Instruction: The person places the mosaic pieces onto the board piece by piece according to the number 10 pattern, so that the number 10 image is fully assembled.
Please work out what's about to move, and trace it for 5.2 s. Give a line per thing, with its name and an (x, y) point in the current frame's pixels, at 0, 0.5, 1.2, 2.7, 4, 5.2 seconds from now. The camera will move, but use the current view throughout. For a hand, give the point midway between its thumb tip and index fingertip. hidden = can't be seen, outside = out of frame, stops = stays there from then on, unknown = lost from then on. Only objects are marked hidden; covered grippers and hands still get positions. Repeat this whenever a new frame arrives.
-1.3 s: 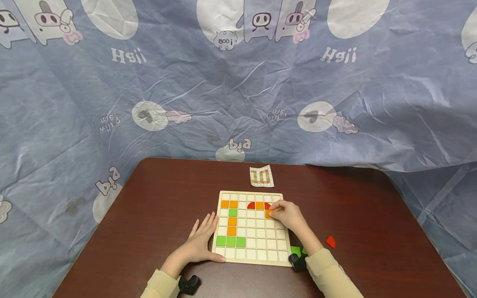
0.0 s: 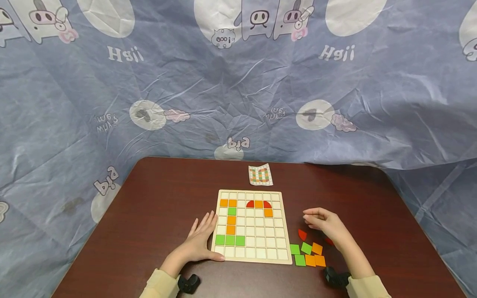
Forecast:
orange square tile: (317, 248) (317, 248) (317, 251) (282, 212) (269, 222) (269, 222)
right hand: (310, 215) (320, 240) (318, 253) (285, 213) (275, 220) (297, 222)

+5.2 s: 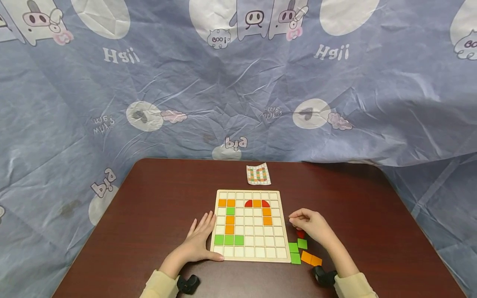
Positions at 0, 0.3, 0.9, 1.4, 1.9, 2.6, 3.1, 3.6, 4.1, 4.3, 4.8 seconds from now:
green square tile: (302, 243) (302, 243) (302, 243) (303, 244) (303, 245) (306, 241) (293, 230) (278, 223) (269, 226) stops
right hand: (295, 220) (302, 229) (307, 245) (305, 247) (306, 247) (309, 243) (298, 229) (284, 222) (274, 226) (274, 228) (273, 231)

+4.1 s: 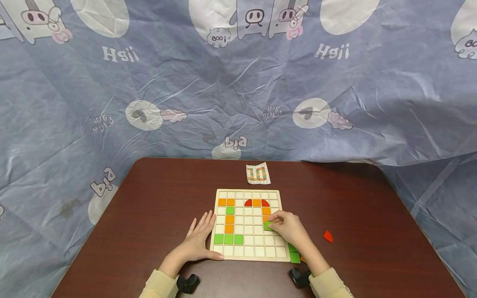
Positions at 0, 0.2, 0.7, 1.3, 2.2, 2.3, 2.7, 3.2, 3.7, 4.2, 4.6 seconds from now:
red quarter-circle tile: (328, 237) (328, 237) (328, 237) (328, 237) (328, 237) (328, 237) (329, 233) (330, 231) (324, 232) (298, 229) (277, 232)
right hand: (274, 225) (274, 227) (273, 230) (293, 216) (331, 227) (331, 228) (330, 232) (330, 234) (324, 235) (299, 230) (282, 233)

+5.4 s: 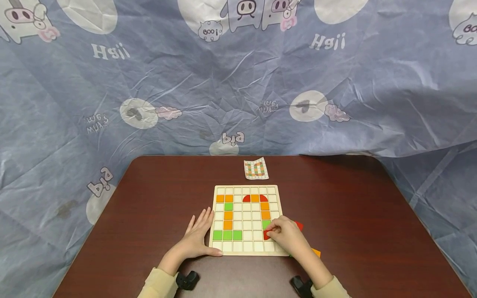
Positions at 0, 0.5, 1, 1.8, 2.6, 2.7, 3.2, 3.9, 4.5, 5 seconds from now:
orange square tile: (317, 252) (317, 252) (317, 252) (317, 252) (315, 253) (315, 253) (316, 254) (307, 241) (276, 231) (261, 234)
right hand: (272, 234) (271, 235) (276, 229) (313, 238) (316, 253) (316, 254) (316, 254) (307, 242) (278, 232) (265, 234)

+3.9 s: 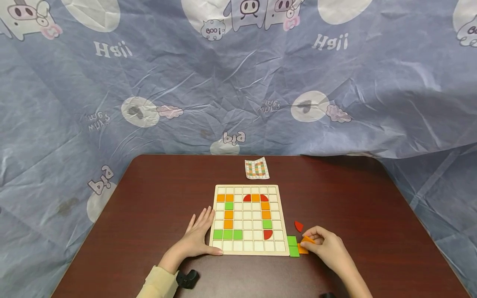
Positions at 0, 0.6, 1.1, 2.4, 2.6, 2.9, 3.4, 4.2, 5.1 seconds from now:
orange square tile: (308, 241) (277, 231) (262, 234) (258, 235) stops
red quarter-circle tile: (299, 226) (299, 226) (299, 226) (299, 226) (299, 226) (299, 226) (299, 225) (300, 224) (284, 220)
right hand: (308, 242) (279, 232) (265, 234) (263, 234) (263, 233) (271, 228) (299, 219) (304, 227) (287, 222)

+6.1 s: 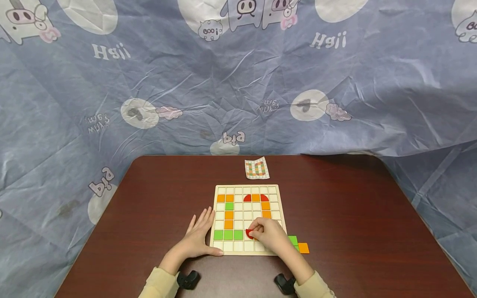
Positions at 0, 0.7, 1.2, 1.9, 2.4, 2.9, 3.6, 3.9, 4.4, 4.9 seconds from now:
green square tile: (294, 240) (294, 240) (294, 240) (294, 240) (294, 240) (294, 240) (294, 241) (294, 240) (281, 222) (259, 220)
right hand: (255, 233) (255, 234) (255, 236) (269, 227) (295, 232) (295, 241) (296, 244) (296, 243) (283, 225) (263, 219)

